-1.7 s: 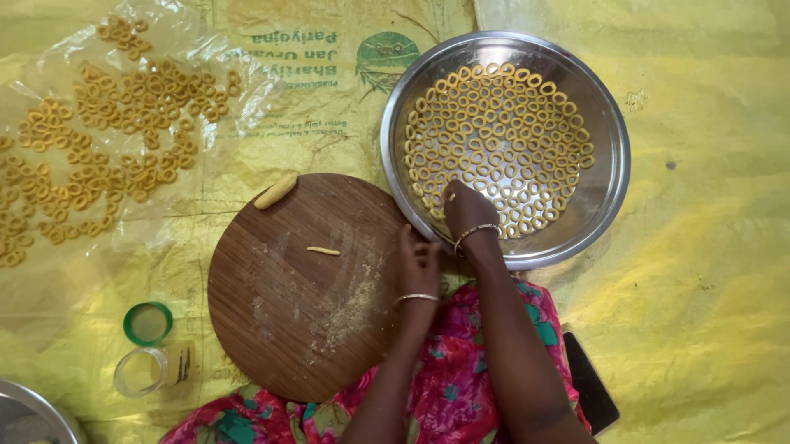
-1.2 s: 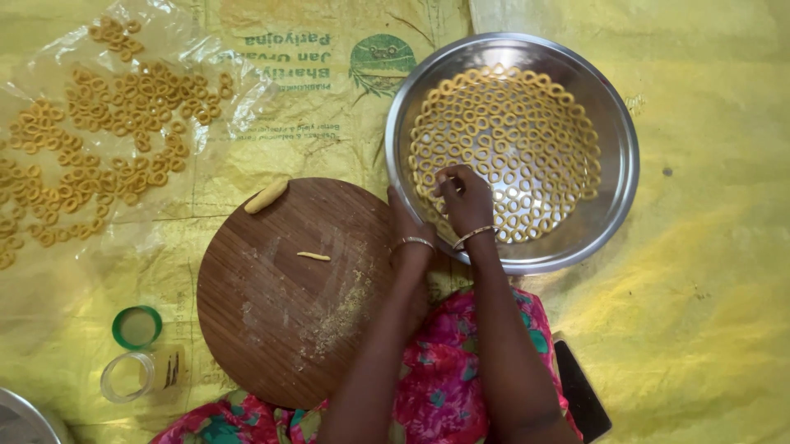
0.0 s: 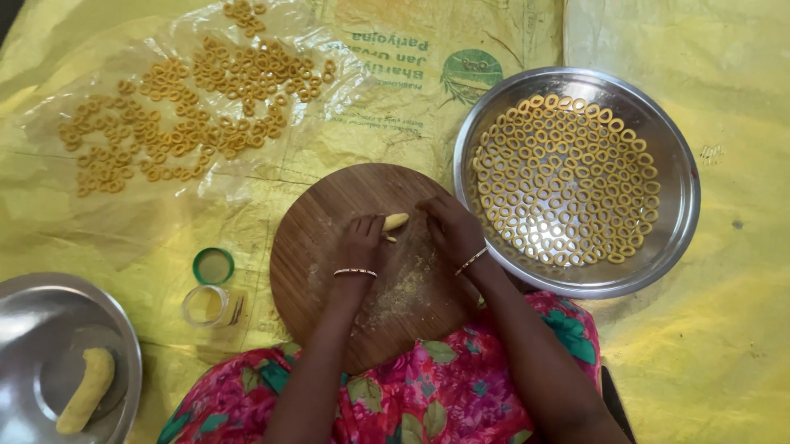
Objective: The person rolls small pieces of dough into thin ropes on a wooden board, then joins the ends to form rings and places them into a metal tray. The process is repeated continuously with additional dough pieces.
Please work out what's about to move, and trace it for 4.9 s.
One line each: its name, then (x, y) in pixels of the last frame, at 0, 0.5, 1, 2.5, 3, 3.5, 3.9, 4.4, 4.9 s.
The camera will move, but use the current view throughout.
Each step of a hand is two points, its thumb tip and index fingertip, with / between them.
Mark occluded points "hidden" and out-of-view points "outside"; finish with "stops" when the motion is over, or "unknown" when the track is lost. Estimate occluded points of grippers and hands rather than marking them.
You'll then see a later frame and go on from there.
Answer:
thick yellow dough piece: (390, 223) (389, 226) hidden (413, 254) (408, 246) (404, 238) (407, 248) (412, 262) (407, 249)
left hand: (386, 235)/(385, 217) (334, 265)/(329, 246) (327, 258)/(322, 243) (344, 253)/(341, 244) (340, 249)/(344, 242) stops
right hand: (433, 221)/(422, 208) (362, 235)/(375, 196) (357, 183)/(359, 150) (399, 274)/(401, 240) (364, 192)/(366, 157) (404, 240)/(401, 229) (385, 235)/(389, 197) (401, 288)/(403, 250) (361, 209)/(366, 175)

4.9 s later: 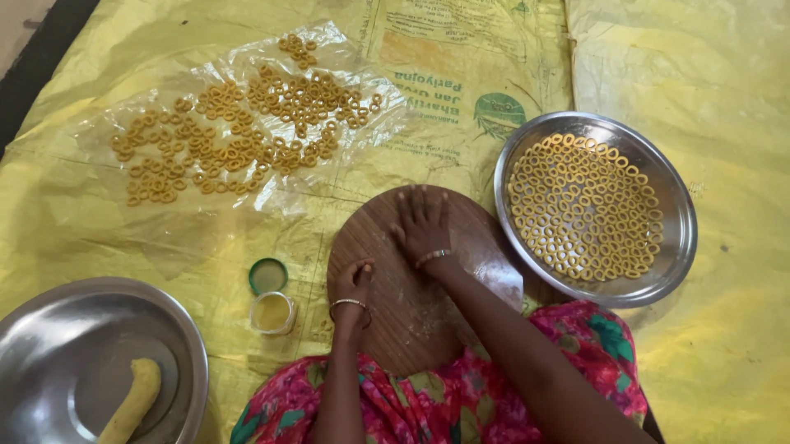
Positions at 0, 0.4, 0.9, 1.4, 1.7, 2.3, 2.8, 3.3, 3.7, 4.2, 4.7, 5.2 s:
thick yellow dough piece: (438, 269) (432, 259) (443, 279) (455, 300) (447, 297) (431, 293) (414, 241) (421, 252) (425, 267) (411, 239) (433, 292) (416, 248)
right hand: (395, 229)/(401, 197) (435, 273)/(428, 267) (436, 229)/(438, 199) (436, 337)/(439, 296) (401, 219)/(407, 186) (428, 323)/(431, 285) (389, 236)/(397, 205) (402, 244)/(405, 211) (417, 281)/(427, 242) (395, 223)/(399, 187) (434, 331)/(422, 296) (373, 238)/(375, 206)

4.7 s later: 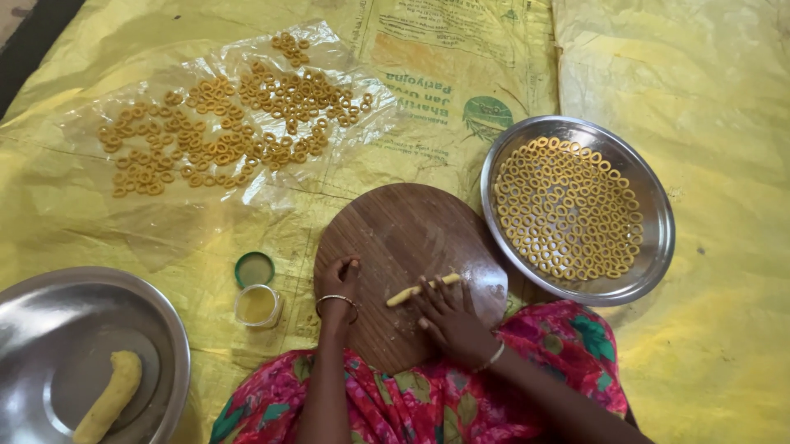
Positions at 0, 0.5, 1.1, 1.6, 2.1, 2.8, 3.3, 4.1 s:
thick yellow dough piece: (422, 289) (406, 246) (404, 249) (409, 290) (416, 246) (405, 239) (403, 222) (404, 231)
left hand: (355, 263)/(358, 259) (350, 261)/(356, 258) (341, 252)/(346, 249) (324, 253)/(330, 249) (320, 252)/(324, 248) (330, 253)/(336, 249) (334, 252)/(339, 247) (325, 249)/(329, 243)
right hand: (423, 325)/(412, 292) (364, 235)/(367, 203) (359, 242)/(355, 210) (373, 327)/(362, 299) (461, 259)/(476, 237) (413, 262)/(415, 228) (380, 222)/(383, 191) (348, 232)/(351, 199)

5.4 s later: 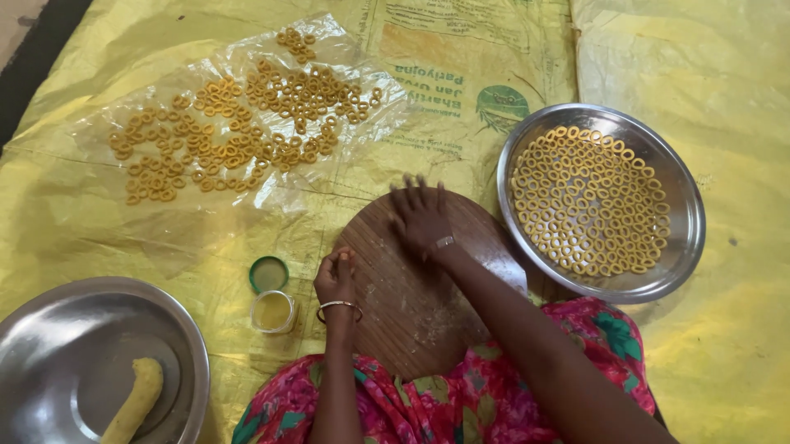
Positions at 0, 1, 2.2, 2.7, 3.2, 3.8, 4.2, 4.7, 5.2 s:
thick yellow dough piece: hidden (428, 250) hidden hidden (436, 278) (426, 264) (420, 254) (413, 263) (405, 271)
left hand: (343, 254)/(347, 250) (367, 268)/(342, 243) (356, 284)/(328, 252) (357, 282)/(328, 252) stops
right hand: (393, 217)/(396, 187) (381, 243)/(392, 208) (420, 237)/(434, 205) (397, 226)/(398, 193) (408, 304)/(407, 282) (400, 220)/(398, 187) (407, 264)/(414, 226) (375, 213)/(374, 182) (414, 279)/(405, 266)

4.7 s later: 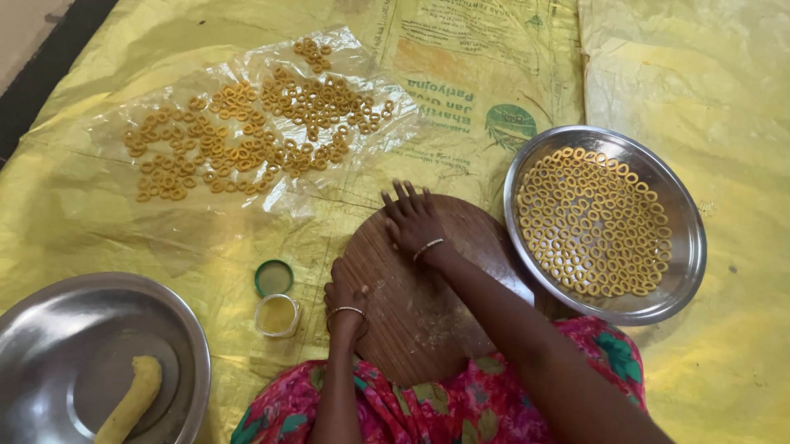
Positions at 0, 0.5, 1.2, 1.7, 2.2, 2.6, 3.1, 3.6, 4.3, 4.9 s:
thick yellow dough piece: (423, 276) (415, 284) (422, 276) (427, 270) (434, 280) (451, 285) hidden hidden (437, 273) hidden
right hand: (387, 225)/(387, 193) (423, 293)/(415, 279) (408, 226)/(417, 195) (418, 279)/(422, 242) (406, 305)/(406, 273) (463, 296)/(457, 271) (392, 238)/(410, 199) (413, 276)/(411, 242) (451, 274)/(445, 262) (386, 236)/(402, 200)

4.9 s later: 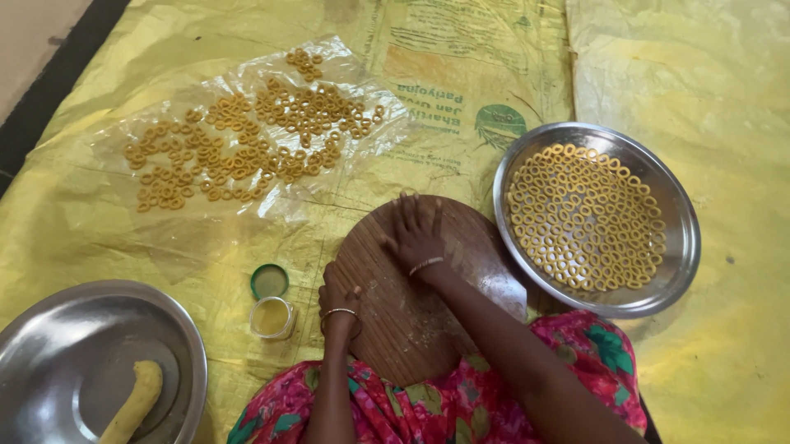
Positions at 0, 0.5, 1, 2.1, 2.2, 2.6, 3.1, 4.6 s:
thick yellow dough piece: hidden hidden (433, 295) (450, 282) (450, 295) (441, 283) (430, 267) hidden
right hand: (382, 238)/(396, 201) (404, 296)/(404, 257) (403, 331)/(405, 296) (422, 316)/(441, 281) (423, 335)/(442, 294) (423, 204)/(443, 171) (427, 277)/(426, 267) (375, 239)/(382, 203)

